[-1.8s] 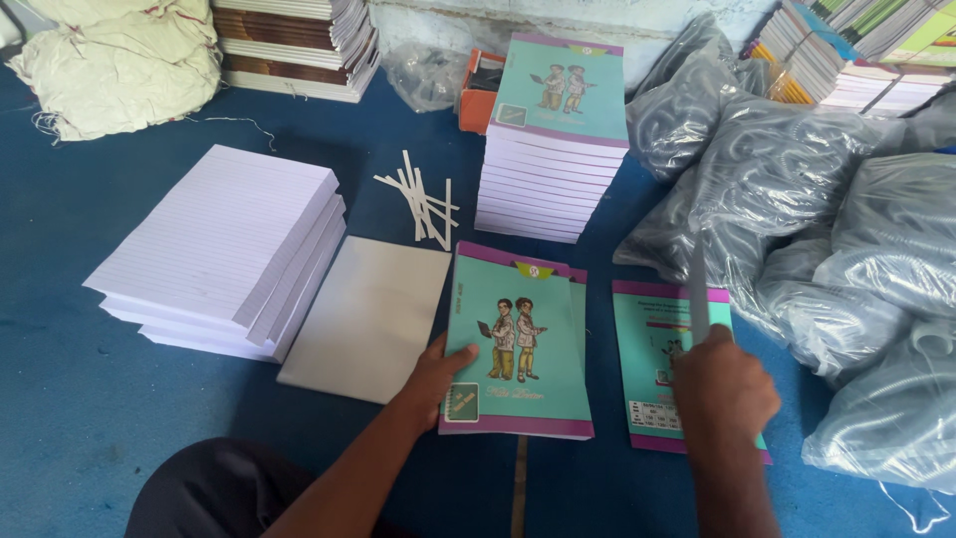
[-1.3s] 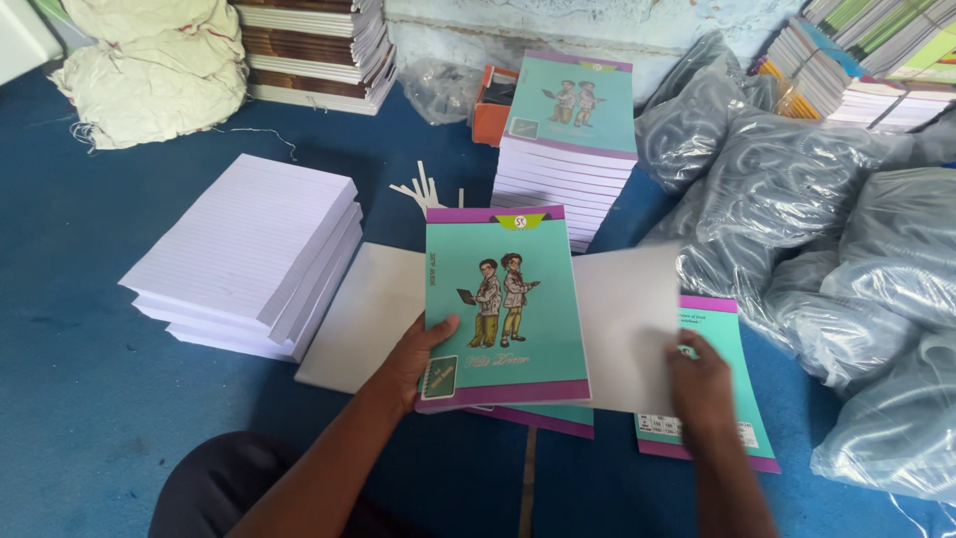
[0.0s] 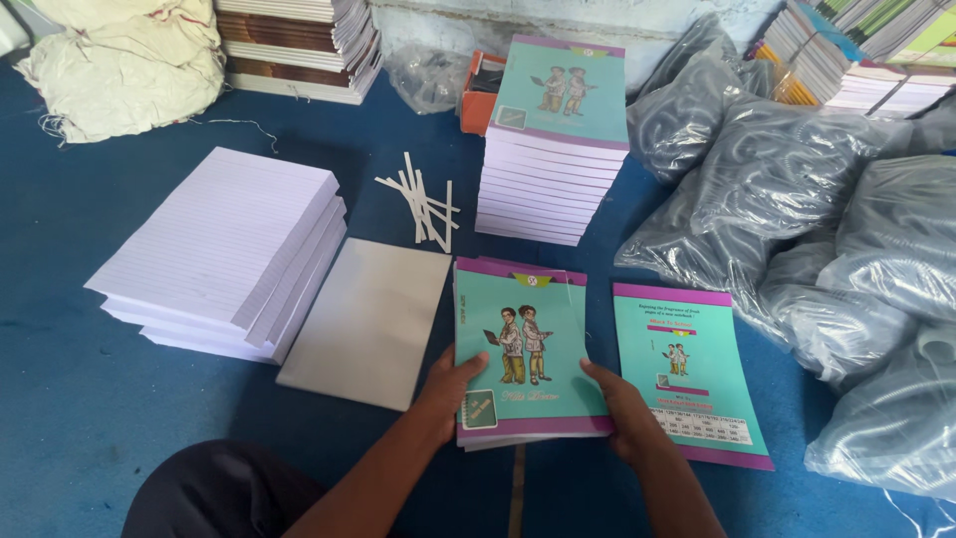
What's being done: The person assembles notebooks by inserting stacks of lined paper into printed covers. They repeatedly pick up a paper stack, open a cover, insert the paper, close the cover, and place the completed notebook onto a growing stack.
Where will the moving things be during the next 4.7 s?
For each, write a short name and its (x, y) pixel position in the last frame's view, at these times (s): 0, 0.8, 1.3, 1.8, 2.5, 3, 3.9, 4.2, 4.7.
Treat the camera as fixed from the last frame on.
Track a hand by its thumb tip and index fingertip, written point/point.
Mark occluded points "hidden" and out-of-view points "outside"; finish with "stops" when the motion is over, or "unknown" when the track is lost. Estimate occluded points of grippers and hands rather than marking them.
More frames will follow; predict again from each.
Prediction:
notebook with teal and purple cover: (526, 356) (526, 349) (524, 347) (523, 344) (531, 341) (538, 339) (553, 321) (556, 329) (556, 321)
left hand: (487, 354)/(479, 341) (493, 351)/(484, 343) (493, 353)/(486, 345) (489, 351)/(481, 345) (481, 349)/(472, 356) (395, 284)/(431, 301) (459, 339)/(458, 326) (465, 341)/(453, 310) (469, 309)/(463, 291)
right hand: (588, 359)/(580, 379) (648, 367)/(580, 391) (645, 367)/(585, 393) (567, 371)/(564, 386) (576, 374)/(583, 374) (600, 359)/(595, 349) (616, 337)/(618, 318) (617, 349)/(626, 319) (640, 341)/(633, 326)

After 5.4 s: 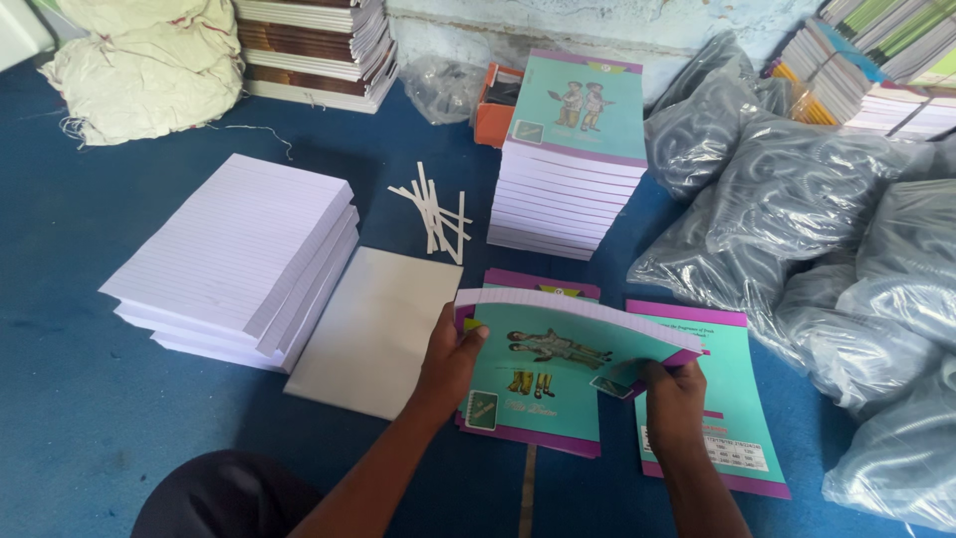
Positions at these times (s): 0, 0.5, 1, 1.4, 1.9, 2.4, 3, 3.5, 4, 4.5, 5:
notebook with teal and purple cover: (572, 341) (575, 334) (571, 338) (570, 341) (570, 344) (574, 311) (577, 303) (586, 311) (580, 325) (576, 326) (566, 322)
left hand: (487, 326)/(485, 308) (486, 324)/(483, 305) (487, 325)/(488, 306) (488, 325)/(488, 308) (486, 327)/(489, 309) (473, 310)/(436, 277) (520, 315)/(515, 297) (520, 318)/(511, 304) (521, 333)/(505, 309) (520, 332)/(504, 307) (515, 325)/(505, 309)
right hand: (645, 362)/(639, 348) (648, 359)/(643, 343) (666, 336)/(682, 289) (553, 346)/(559, 280) (555, 337)/(550, 310) (579, 302)/(573, 283) (610, 309)/(611, 303) (603, 334)/(605, 324) (595, 348)/(598, 342) (584, 367)/(590, 360) (589, 369)/(588, 360)

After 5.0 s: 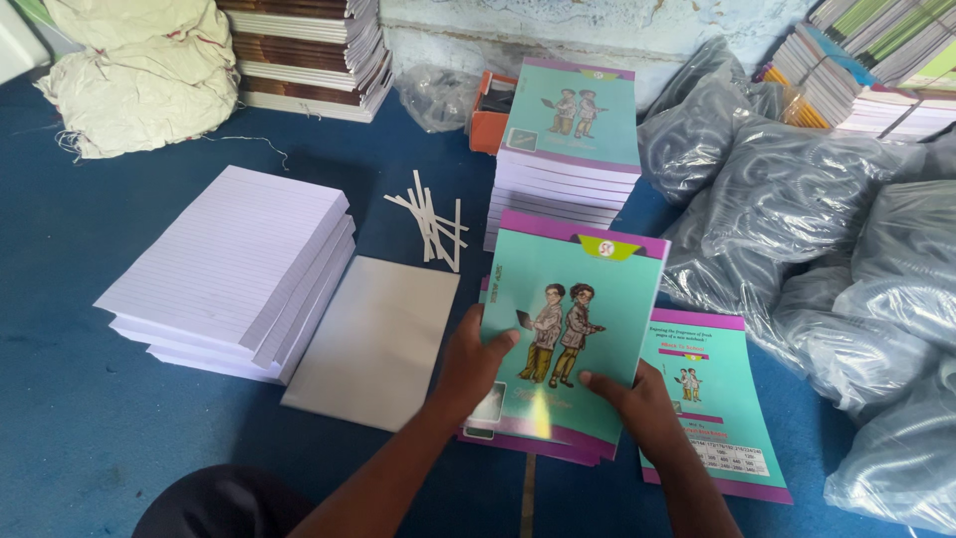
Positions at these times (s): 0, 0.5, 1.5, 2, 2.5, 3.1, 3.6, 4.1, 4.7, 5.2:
notebook with teal and purple cover: (563, 333) (543, 370) (540, 378) stops
translucent plastic sheet: hidden hidden hidden (372, 338) (376, 341) (430, 344) (511, 366) (528, 372) (536, 376) (538, 376)
left hand: (513, 337)/(503, 321) (507, 359)/(503, 349) (487, 365)/(475, 360) (432, 397)/(394, 352) (412, 369)/(407, 380) (455, 359)/(450, 359) (559, 394)/(548, 392) (586, 386)/(561, 396) (477, 393)/(462, 376) (482, 393)/(464, 382)
right hand: (587, 381)/(587, 372) (571, 401)/(573, 398) stops

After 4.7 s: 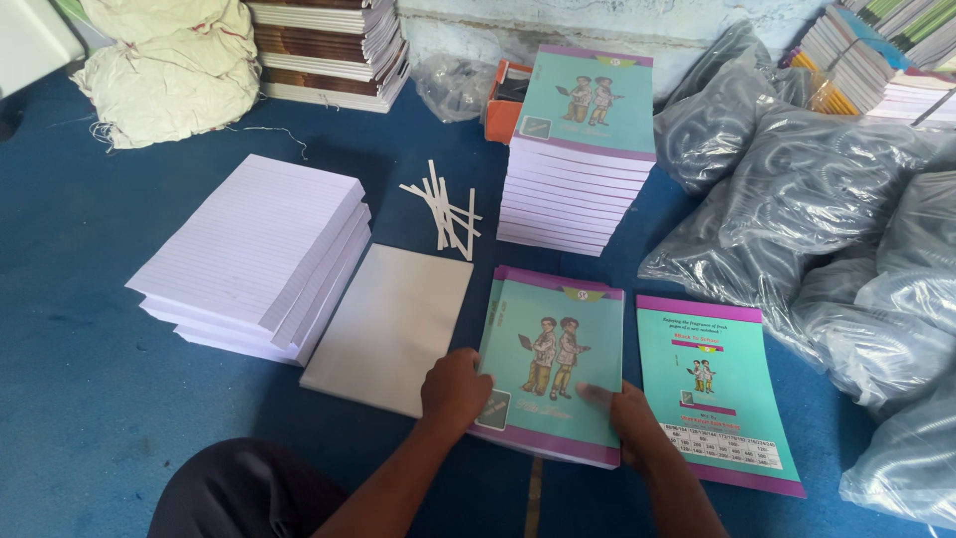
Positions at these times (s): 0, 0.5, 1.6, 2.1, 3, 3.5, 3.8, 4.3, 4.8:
notebook with teal and purple cover: (550, 365) (550, 364) (549, 364) (551, 363) (550, 358) (561, 323) (582, 291) (574, 309) (572, 307)
translucent plastic sheet: (548, 363) (550, 363) (549, 362) (551, 362) (550, 356) (561, 323) (582, 291) (574, 309) (572, 307)
left hand: (489, 378)/(474, 361) (493, 378)/(477, 367) (494, 376)/(494, 354) (493, 378)/(493, 355) (509, 343)/(503, 351) (514, 330)/(514, 307) (519, 310)/(512, 296) (517, 319)/(510, 307) (521, 313)/(498, 283)
right hand: (583, 387)/(589, 387) (582, 387)/(591, 386) (583, 387)/(590, 384) (609, 362)/(602, 384) (590, 375)/(588, 380) (590, 353)/(589, 345) (594, 336)/(600, 323) stops

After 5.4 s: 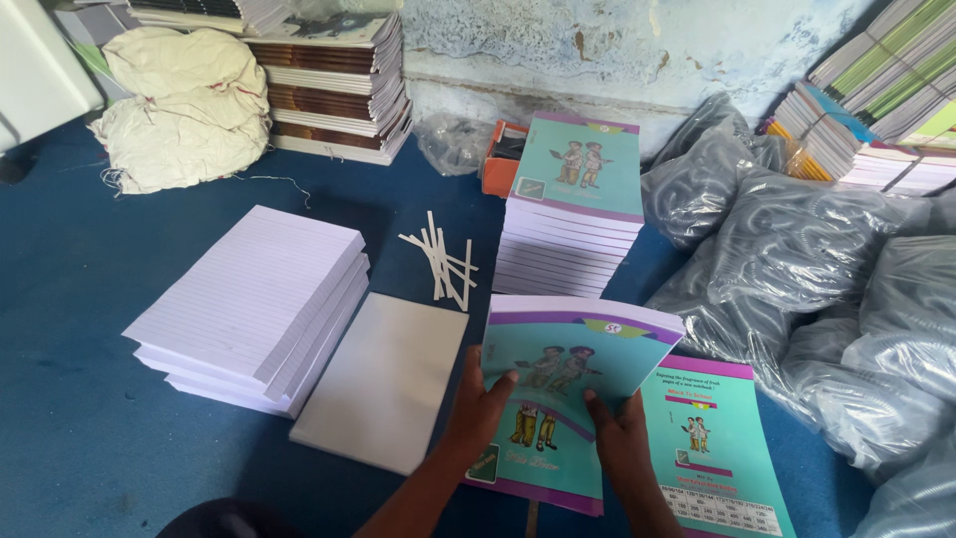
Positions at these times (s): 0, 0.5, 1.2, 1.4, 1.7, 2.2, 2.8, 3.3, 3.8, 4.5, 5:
notebook with teal and purple cover: (566, 360) (565, 355) (563, 322) (568, 283) (589, 207) (597, 144) (589, 151) (585, 160) stops
translucent plastic sheet: (566, 360) (565, 355) (563, 322) (568, 283) (589, 207) (597, 143) (589, 150) (585, 158) stops
left hand: (514, 374)/(501, 356) (510, 369)/(500, 362) (508, 328)/(503, 316) (516, 280)/(515, 273) (540, 196)/(541, 199) (556, 130)/(553, 132) (553, 139)/(545, 140) (552, 145)/(544, 148) (550, 145)/(545, 150) (548, 146)/(542, 149) (547, 151)/(533, 146)
right hand: (590, 394)/(604, 372) (594, 396)/(609, 369) (604, 374)/(603, 352) (619, 322)/(616, 308) (647, 231)/(640, 227) (638, 151)/(633, 158) (627, 158)/(627, 166) (624, 169)/(628, 172) (621, 169)/(625, 169) (653, 200)/(627, 185) (656, 201)/(629, 182)

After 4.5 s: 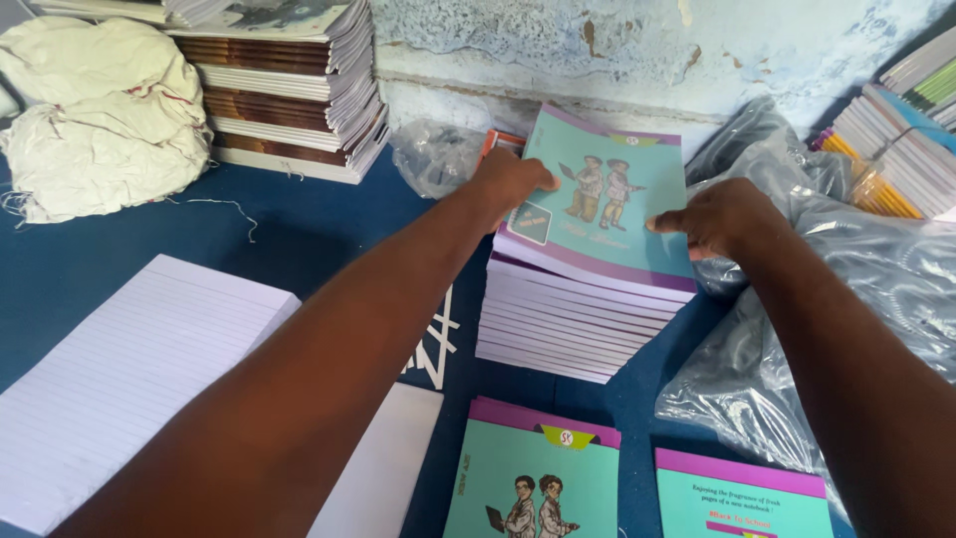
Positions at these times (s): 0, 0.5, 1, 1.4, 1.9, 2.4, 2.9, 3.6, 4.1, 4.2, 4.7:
pile of teal printed front covers: (538, 507) (538, 507) (538, 507) (538, 507) (538, 507) (538, 507) (538, 507) (537, 516) (537, 536) outside outside
left hand: (553, 180)/(544, 180) (552, 183)/(533, 174) (552, 188)/(516, 170) (553, 190)/(529, 162) (527, 159)/(514, 142) (458, 299)/(464, 292) outside outside outside outside outside
right hand: (693, 248)/(657, 225) (697, 249)/(660, 221) (655, 222)/(678, 237) (654, 221)/(665, 201) (684, 209)/(666, 198) (736, 338)/(722, 320) outside outside outside outside outside

